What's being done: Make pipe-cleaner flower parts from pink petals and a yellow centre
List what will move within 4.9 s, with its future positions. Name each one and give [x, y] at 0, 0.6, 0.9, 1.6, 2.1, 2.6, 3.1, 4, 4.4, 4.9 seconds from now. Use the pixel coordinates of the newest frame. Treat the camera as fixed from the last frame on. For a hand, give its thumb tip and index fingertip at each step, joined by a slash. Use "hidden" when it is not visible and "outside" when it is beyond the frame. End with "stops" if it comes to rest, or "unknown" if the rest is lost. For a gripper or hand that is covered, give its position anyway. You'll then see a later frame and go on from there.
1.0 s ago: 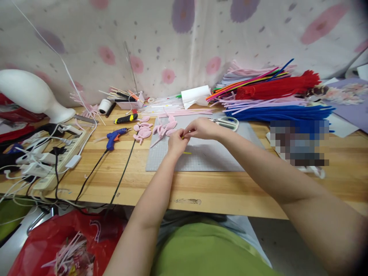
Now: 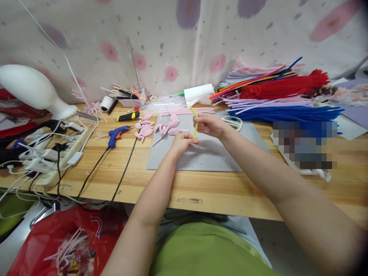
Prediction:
yellow pipe cleaner: [196, 127] [185, 134] [179, 137] [186, 131] [191, 127] [188, 129] [181, 132] [193, 130] stops
left hand: [200, 139]/[193, 141] [178, 125]/[180, 126] [178, 123]/[178, 129] [199, 139]/[197, 139] [199, 136]/[193, 139] [185, 126]/[181, 130] [182, 124]/[181, 128] [193, 129]/[191, 132] [194, 130]/[191, 133] [198, 134]/[188, 130]
right hand: [195, 122]/[199, 123] [189, 138]/[192, 139] [184, 143]/[184, 144] [191, 140]/[191, 143] [189, 124]/[192, 125] [194, 129]/[197, 131] [181, 142]/[184, 143] [197, 125]/[206, 119] [195, 125]/[201, 122] [193, 131]/[197, 126]

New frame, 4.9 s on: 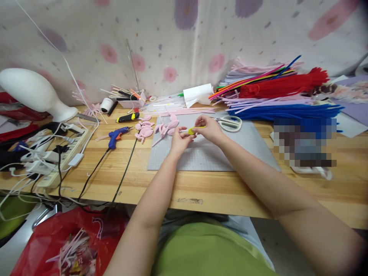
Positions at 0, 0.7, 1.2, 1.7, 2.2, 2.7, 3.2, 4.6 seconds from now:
yellow pipe cleaner: [190, 132] [189, 130] [190, 131] [190, 130] [188, 131] [183, 132] stops
left hand: [197, 134]/[187, 130] [193, 131]/[189, 133] [190, 128]/[188, 134] [190, 130]/[188, 133] [186, 128]/[185, 131] [180, 127]/[181, 130] [190, 130]/[187, 128] [192, 132]/[189, 134]
right hand: [192, 131]/[196, 126] [191, 130]/[200, 126] [191, 132]/[197, 129] [190, 132]/[200, 128] [190, 130]/[191, 132] [185, 136]/[185, 137] [191, 133]/[190, 135] [190, 131]/[194, 133]

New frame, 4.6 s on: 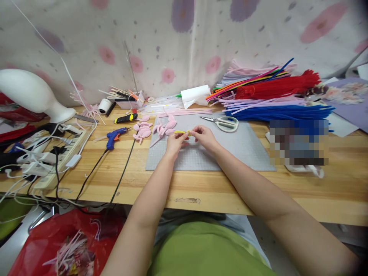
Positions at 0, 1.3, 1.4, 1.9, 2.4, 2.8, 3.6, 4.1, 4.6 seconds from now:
left hand: [190, 132]/[187, 134] [189, 136]/[186, 136] [189, 135]/[185, 135] [184, 131]/[180, 133] [186, 130]/[183, 133] [188, 130]/[185, 132] [183, 130]/[182, 133] [186, 130]/[184, 133] [183, 130]/[181, 133]

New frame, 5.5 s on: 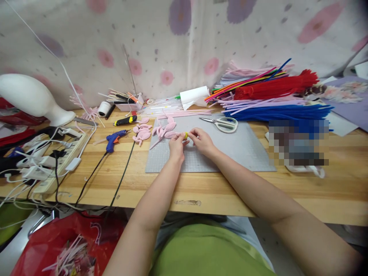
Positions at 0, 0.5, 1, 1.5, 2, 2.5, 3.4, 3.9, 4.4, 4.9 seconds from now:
left hand: [185, 132]/[183, 135] [181, 130]/[180, 132] [191, 132]/[189, 135] [188, 130]/[187, 132] [192, 133]/[188, 135] [188, 133]/[184, 135] [191, 135]/[187, 136] [194, 138]/[191, 140] [188, 134]/[185, 136] [186, 133]/[183, 136]
right hand: [189, 134]/[190, 137] [281, 130]/[279, 130] [238, 124]/[239, 124] [187, 132]/[190, 135] [190, 133]/[190, 135] [190, 134]/[192, 137] [189, 135]/[190, 138] [193, 132]/[193, 136] [191, 135]/[192, 139] [187, 136]/[188, 139]

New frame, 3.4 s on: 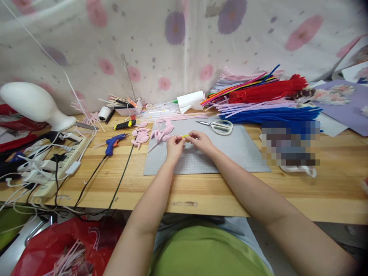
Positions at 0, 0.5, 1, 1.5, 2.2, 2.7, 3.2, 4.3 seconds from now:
yellow pipe cleaner: [185, 137] [188, 139] [185, 138] [184, 138] [184, 135] [187, 143] [186, 142] [177, 139]
left hand: [188, 137]/[185, 139] [191, 140]/[188, 142] [185, 136]/[182, 139] [183, 136]/[180, 139] [182, 134]/[181, 137] [189, 140]/[187, 141] [187, 139]/[186, 141] [176, 135]/[175, 137]
right hand: [186, 138]/[187, 141] [190, 135]/[190, 138] [188, 137]/[189, 141] [184, 138]/[186, 141] [184, 135]/[185, 138] [187, 141]/[187, 144] [188, 141]/[189, 145] [273, 131]/[276, 129]

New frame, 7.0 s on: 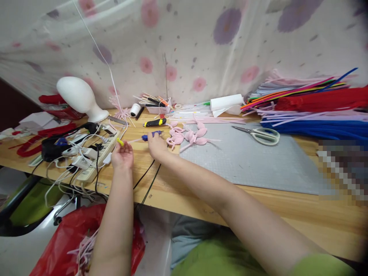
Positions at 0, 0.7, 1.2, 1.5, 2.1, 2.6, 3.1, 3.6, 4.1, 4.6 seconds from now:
yellow pipe cleaner: [121, 143] [208, 137] [205, 139] [208, 140] [207, 140] [207, 139] [205, 139] [203, 138] [206, 139] [207, 140]
blue hot glue gun: [152, 136] [250, 131] [240, 142] [240, 141] [238, 141] [238, 140] [246, 136] [250, 134] [249, 137] [247, 139]
left hand: [118, 143]/[118, 142] [207, 134]/[207, 135] [204, 137]/[205, 137] [206, 138]/[208, 137] [206, 138]/[208, 138] [205, 137]/[207, 138] [203, 137]/[205, 137] [202, 136]/[203, 137] [205, 137]/[205, 138] [205, 137]/[206, 138]
right hand: [151, 140]/[148, 137] [241, 136]/[238, 138] [230, 145]/[231, 152] [229, 144]/[231, 152] [228, 144]/[231, 152] [228, 144]/[231, 152] [243, 138]/[232, 141] [243, 152]/[236, 138] [238, 147]/[234, 145] [235, 145]/[235, 148]

